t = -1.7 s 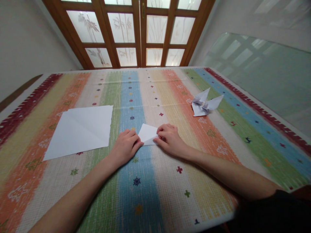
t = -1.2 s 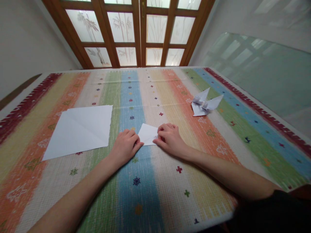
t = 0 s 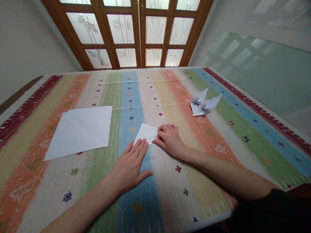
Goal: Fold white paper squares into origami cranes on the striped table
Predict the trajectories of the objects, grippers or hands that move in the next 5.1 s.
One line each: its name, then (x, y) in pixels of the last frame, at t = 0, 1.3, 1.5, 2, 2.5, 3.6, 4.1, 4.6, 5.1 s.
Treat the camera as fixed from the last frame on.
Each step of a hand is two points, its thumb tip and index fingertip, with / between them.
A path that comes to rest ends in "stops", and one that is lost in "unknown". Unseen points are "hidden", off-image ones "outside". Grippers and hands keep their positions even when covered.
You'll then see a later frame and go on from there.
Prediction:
partly folded white origami paper: (147, 134) (148, 135) (149, 135) (145, 139) (148, 140) (148, 141) (151, 142) (153, 139) (153, 139)
left hand: (152, 173)/(149, 144) (148, 175)/(144, 148) (149, 172)/(144, 146) (150, 166)/(145, 145) (148, 166)/(144, 144) (150, 166)/(145, 144) stops
right hand: (152, 140)/(158, 141) (163, 152)/(155, 147) (165, 153)/(158, 149) (145, 134)/(132, 128) (146, 134)/(143, 134) (151, 141)/(147, 140) (151, 140)/(146, 140) (158, 135)/(151, 135) (159, 136)/(153, 135)

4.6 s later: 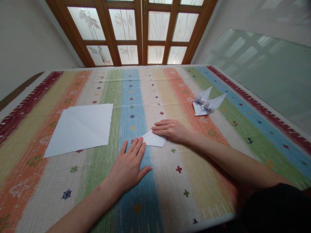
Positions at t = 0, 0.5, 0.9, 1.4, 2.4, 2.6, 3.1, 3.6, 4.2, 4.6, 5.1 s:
left hand: (151, 166)/(146, 144) (151, 166)/(147, 144) (151, 165)/(146, 144) (151, 166)/(146, 144) (150, 173)/(145, 144) (151, 172)/(145, 144) (147, 167)/(144, 145) (142, 140)/(142, 133) (138, 137)/(147, 132) (143, 147)/(145, 134) (152, 155)/(153, 137)
right hand: (159, 134)/(152, 134) (160, 135)/(154, 134) (164, 129)/(158, 126) (156, 136)/(153, 130) (154, 145)/(147, 133) (154, 146)/(144, 138) (161, 147)/(151, 137) (161, 142)/(155, 134) (161, 137)/(161, 143) (160, 146)/(158, 138) (166, 128)/(157, 129)

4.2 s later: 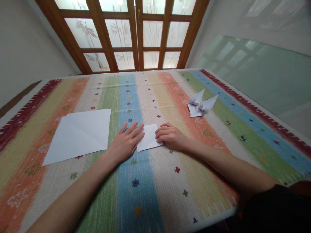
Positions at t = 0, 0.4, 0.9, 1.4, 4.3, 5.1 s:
left hand: (136, 141)/(145, 135) (142, 150)/(144, 137) (150, 157)/(151, 140) (149, 149)/(152, 138) (147, 138)/(160, 139) (159, 163)/(164, 159)
right hand: (159, 140)/(159, 145) (158, 148)/(156, 141) (163, 130)/(155, 131) (164, 136)/(159, 131) (153, 145)/(143, 139) (160, 146)/(157, 144)

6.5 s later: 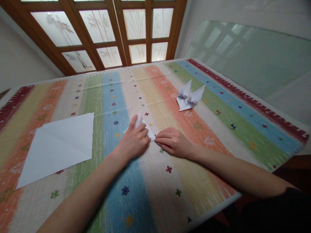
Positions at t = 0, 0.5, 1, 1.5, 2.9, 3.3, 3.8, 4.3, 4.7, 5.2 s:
partly folded white origami paper: (145, 129) (143, 128) (143, 131) (143, 129) (139, 130) (138, 127) stops
left hand: (151, 138)/(146, 140) (151, 138)/(152, 135) (146, 136)/(140, 116) (143, 139)/(135, 137) (138, 125)/(129, 124) (136, 121)/(136, 103) (136, 123)/(137, 122) (131, 120)/(131, 119) (130, 118)/(128, 106) (134, 116)/(132, 117)
right hand: (158, 144)/(155, 143) (157, 145)/(153, 143) (155, 147)/(149, 144) (150, 146)/(153, 146) (144, 147)/(143, 144) (143, 147)/(137, 136) (144, 148)/(144, 145) (142, 148)/(138, 135) stops

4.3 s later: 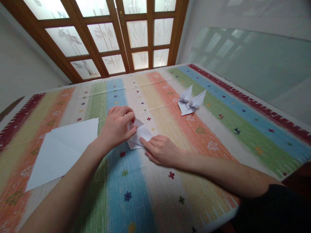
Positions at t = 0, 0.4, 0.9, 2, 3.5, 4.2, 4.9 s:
left hand: (134, 125)/(133, 125) (133, 123)/(131, 112) (137, 122)/(135, 122) (132, 124)/(125, 127) (129, 121)/(128, 128) (131, 121)/(131, 122) (136, 116)/(135, 102)

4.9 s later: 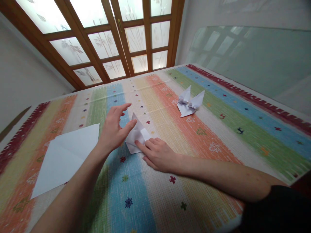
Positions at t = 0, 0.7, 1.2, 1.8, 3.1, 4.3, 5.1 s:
partly folded white origami paper: (137, 134) (136, 138) (136, 137) (137, 137) (138, 147) (142, 151) (144, 153)
left hand: (134, 120)/(133, 107) (128, 124)/(127, 122) (129, 123)/(124, 125) (131, 123)/(127, 123) (133, 125)/(133, 121) (133, 125)/(135, 125) (132, 127)/(137, 126)
right hand: (143, 158)/(136, 142) (142, 158)/(137, 139) (142, 157)/(138, 138) (142, 158)/(137, 140) (132, 122)/(132, 125) (129, 123)/(130, 125) (129, 124)/(130, 124)

